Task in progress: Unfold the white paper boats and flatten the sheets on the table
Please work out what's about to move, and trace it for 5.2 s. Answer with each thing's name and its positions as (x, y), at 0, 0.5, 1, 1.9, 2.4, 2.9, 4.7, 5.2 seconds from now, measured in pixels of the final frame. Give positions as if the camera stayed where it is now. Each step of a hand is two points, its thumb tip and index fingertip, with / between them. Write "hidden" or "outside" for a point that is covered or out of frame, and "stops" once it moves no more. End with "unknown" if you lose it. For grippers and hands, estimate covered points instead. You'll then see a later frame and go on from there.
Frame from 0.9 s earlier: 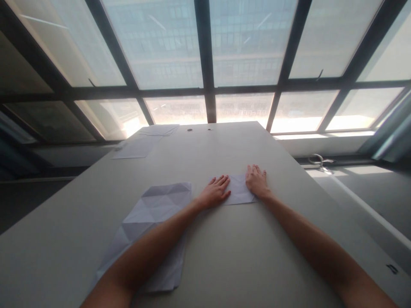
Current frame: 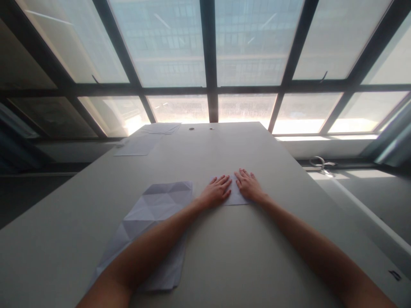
folded white paper: (236, 190) (236, 190) (236, 190) (236, 190) (236, 190) (237, 191) (231, 176) (235, 185)
left hand: (231, 191)/(233, 180) (231, 191)/(233, 181) (231, 191)/(228, 178) (234, 194)/(238, 183) (233, 196)/(237, 181) (233, 194)/(231, 180) (216, 171)/(218, 172) (226, 180)/(227, 176)
right hand: (237, 180)/(235, 173) (238, 180)/(238, 172) (238, 180)/(238, 172) (238, 180)/(237, 174) (236, 182)/(231, 176) (236, 181)/(239, 177) (243, 173)/(239, 173) (246, 175)/(241, 176)

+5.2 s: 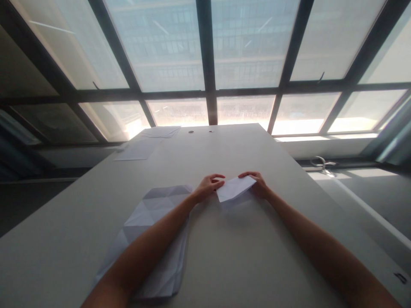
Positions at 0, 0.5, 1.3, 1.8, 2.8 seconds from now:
folded white paper: (234, 188) (230, 180) (231, 184) (232, 182) (232, 190)
left hand: (226, 182)/(226, 179) (215, 170)/(223, 174) (223, 180)/(221, 179) (223, 178)/(221, 172) (224, 186)/(228, 176)

